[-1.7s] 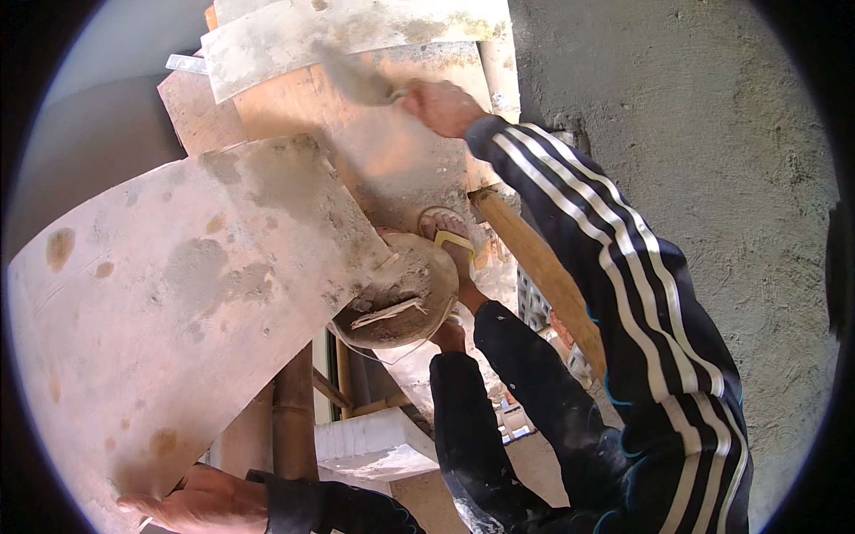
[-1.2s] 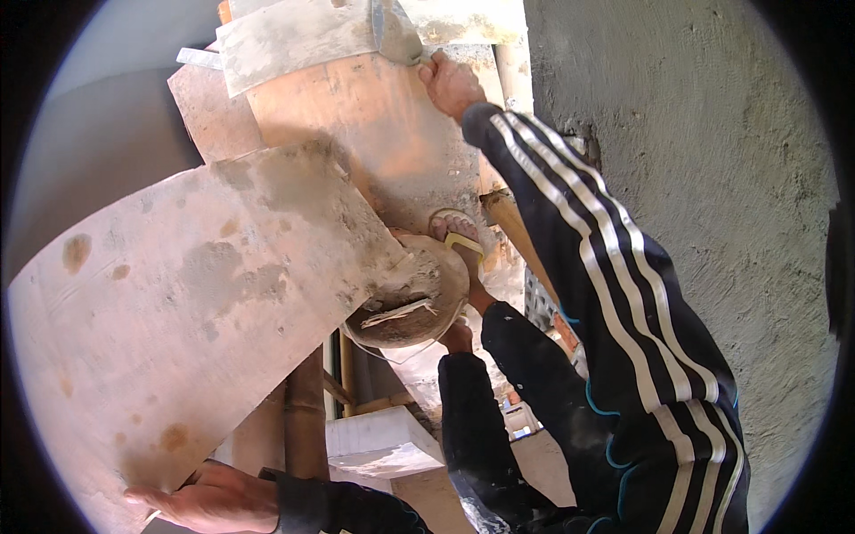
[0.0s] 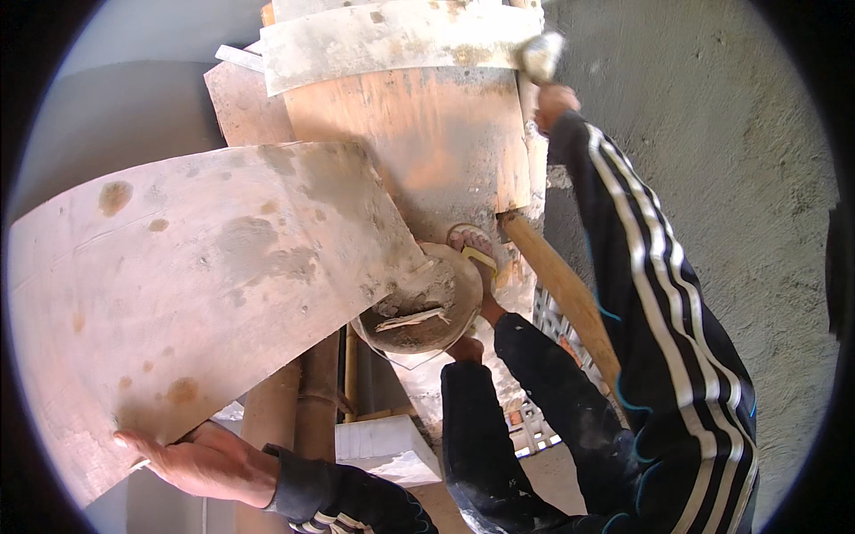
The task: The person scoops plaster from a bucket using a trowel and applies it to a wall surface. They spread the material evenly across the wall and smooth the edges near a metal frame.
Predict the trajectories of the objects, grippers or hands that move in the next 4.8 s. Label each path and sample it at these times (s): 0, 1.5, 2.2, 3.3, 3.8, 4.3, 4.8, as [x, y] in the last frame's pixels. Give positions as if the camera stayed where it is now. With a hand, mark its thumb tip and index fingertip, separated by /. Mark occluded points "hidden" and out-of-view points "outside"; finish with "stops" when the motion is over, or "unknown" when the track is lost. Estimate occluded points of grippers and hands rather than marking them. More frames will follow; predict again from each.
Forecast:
metal trowel with wooden handle: [541, 60] [534, 49] [388, 198] [417, 305] [415, 244] [407, 237] [405, 237]
stained plywood board: [207, 278] [372, 138] [390, 115] stops
orange plaster bucket with wire handle: [419, 300] [419, 300] [396, 303] [455, 438] [442, 434] stops
left hand: [124, 455]/[126, 434] [368, 189]/[376, 186] [385, 355]/[371, 369] [459, 508]/[468, 505] [453, 520]/[463, 520] stops
right hand: [511, 106]/[522, 93] [543, 107]/[551, 98] [457, 215]/[456, 196] [459, 327]/[463, 315] [440, 285]/[448, 273] [433, 283]/[440, 270] [427, 290]/[430, 278]

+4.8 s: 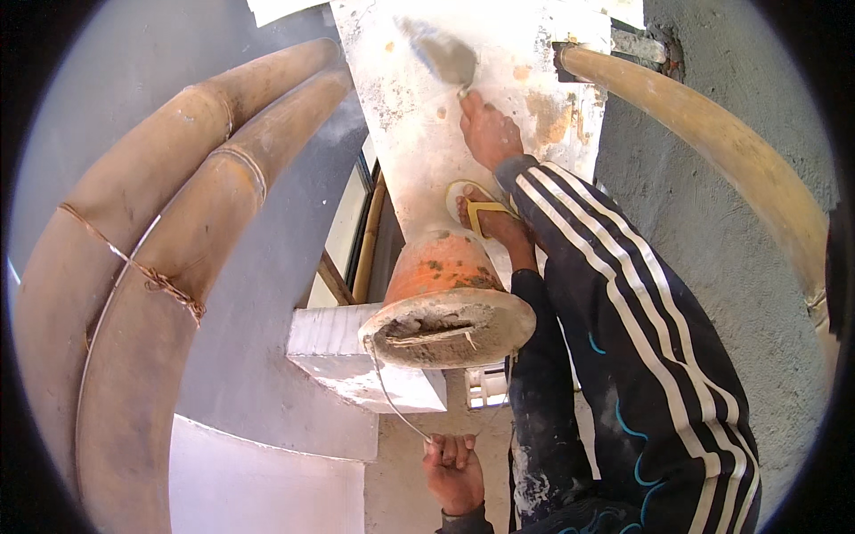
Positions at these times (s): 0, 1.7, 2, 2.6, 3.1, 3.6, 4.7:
metal trowel with wooden handle: [446, 57] [531, 56] [498, 39] [563, 131] [586, 71] [567, 97] [712, 50]
orange plaster bucket with wire handle: [445, 310] [445, 304] [445, 304] [468, 304] [482, 82] hidden hidden
left hand: [426, 443]/[441, 449] [427, 439]/[441, 440] [423, 441]/[437, 449] [496, 502]/[481, 478] [655, 439]/[571, 439] unknown
right hand: [463, 125]/[469, 113] [523, 101]/[521, 104] [508, 89]/[501, 97] [595, 218]/[604, 201] [560, 189]/[581, 175] [549, 143]/[555, 143] [736, 128]/[741, 125]

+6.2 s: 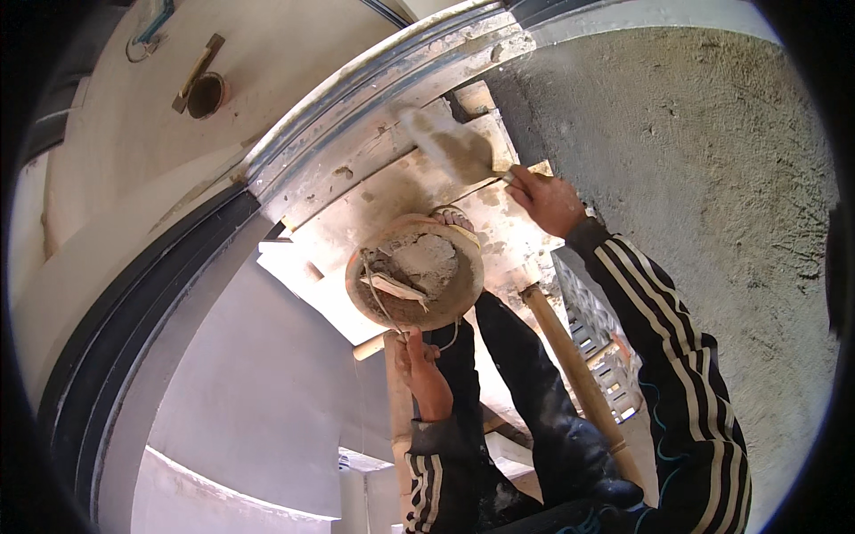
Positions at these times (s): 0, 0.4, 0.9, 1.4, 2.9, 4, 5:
metal trowel with wooden handle: [457, 150] [556, 90] [471, 96] [473, 111] [500, 108] [483, 123] [507, 103]
left hand: [409, 333]/[419, 347] [416, 322]/[424, 335] [410, 320]/[415, 329] [409, 321]/[411, 333] stops
right hand: [512, 188]/[516, 170] [565, 139]/[569, 136] [510, 136]/[520, 125] [516, 157]/[522, 143] [543, 140]/[550, 131] [537, 152]/[546, 139] [525, 159]/[541, 157]

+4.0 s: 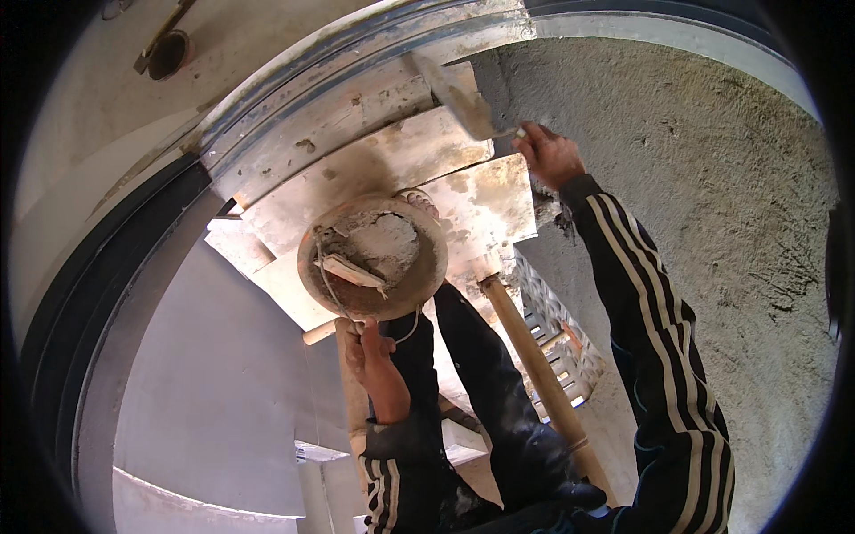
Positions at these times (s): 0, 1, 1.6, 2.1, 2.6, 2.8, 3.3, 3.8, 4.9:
metal trowel with wooden handle: [465, 104] [495, 87] [497, 97] [370, 157] [339, 160] [291, 208] [304, 182] [273, 187] [477, 101]
orange plaster bucket with wire handle: [373, 258] [372, 256] [352, 300] [331, 351] [331, 351] [331, 351] [326, 355] [339, 350] [341, 346]
left hand: [366, 319]/[372, 339] [369, 326]/[374, 336] [359, 387]/[371, 397] [339, 432]/[355, 443] [332, 434]/[344, 438] stops
right hand: [520, 142]/[530, 130] [506, 148]/[522, 147] [470, 150]/[486, 146] [372, 226]/[383, 214] [342, 237]/[349, 221] [321, 256]/[328, 242] [300, 249]/[310, 240] [315, 236]/[318, 224] [497, 155]/[497, 155]

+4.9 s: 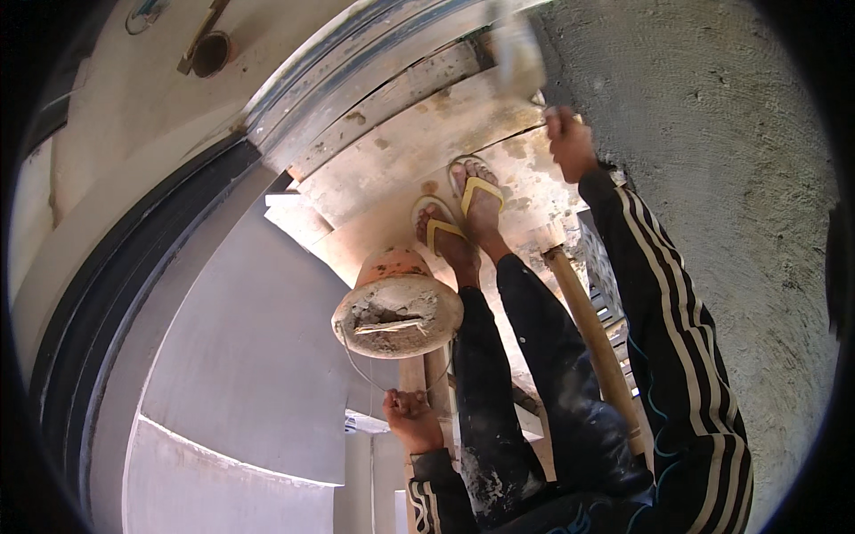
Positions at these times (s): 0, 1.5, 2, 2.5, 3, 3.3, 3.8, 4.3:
metal trowel with wooden handle: [518, 64] [451, 84] [411, 81] [499, 51] [583, 108] [553, 166] [514, 124] [522, 121]
orange plaster bucket with wire handle: [397, 307] [402, 307] [401, 300] [403, 301] [389, 299] [366, 259] [344, 257] [355, 231]
left hand: [383, 393]/[394, 398] [387, 390]/[399, 397] [392, 387]/[402, 391] [389, 386]/[403, 392] [352, 371]/[362, 381] [331, 325]/[340, 338] [301, 334]/[318, 337] [309, 284]/[314, 290]
right hand: [545, 114]/[545, 116] [479, 160]/[488, 152] [420, 174]/[428, 146] [531, 122]/[534, 120] [601, 169]/[596, 185] [569, 249]/[580, 224] [540, 191]/[546, 169] [532, 190]/[538, 170]

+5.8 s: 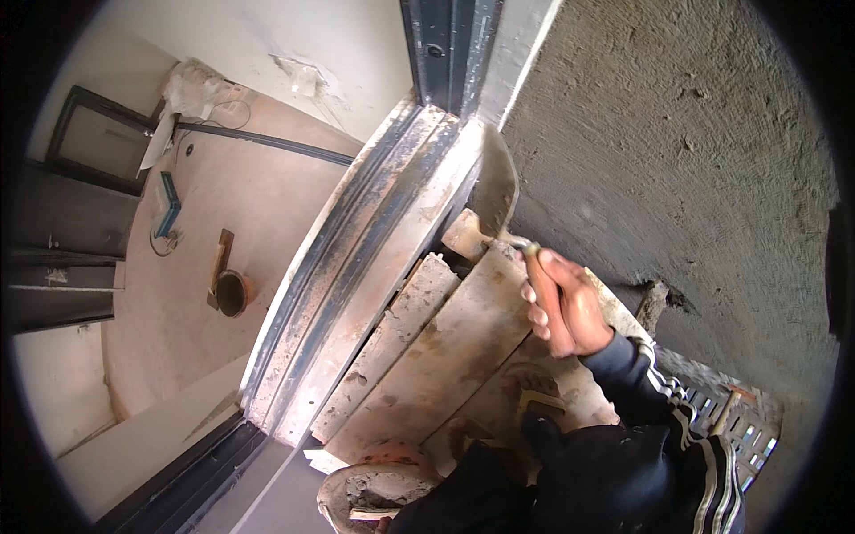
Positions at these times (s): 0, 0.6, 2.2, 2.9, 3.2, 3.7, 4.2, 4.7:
metal trowel with wooden handle: [496, 190] [509, 185] [542, 166] [507, 130] [451, 204] [538, 307] [543, 306] [526, 318]
orange plaster bucket with wire handle: [374, 494] [376, 499] [381, 493] [390, 493] [397, 478] stops
left hand: [362, 519]/[363, 517] [367, 522]/[367, 516] [365, 495]/[365, 494] outside/[389, 513] outside/[391, 515] [454, 171]/[434, 105] [468, 164]/[443, 100] [477, 165]/[448, 104]
right hand: [547, 255]/[524, 263] [573, 240]/[566, 244] [605, 265]/[593, 222] [563, 220]/[560, 180] [555, 284]/[553, 262] [578, 377]/[573, 360] [584, 380]/[579, 360] [575, 383]/[570, 358]

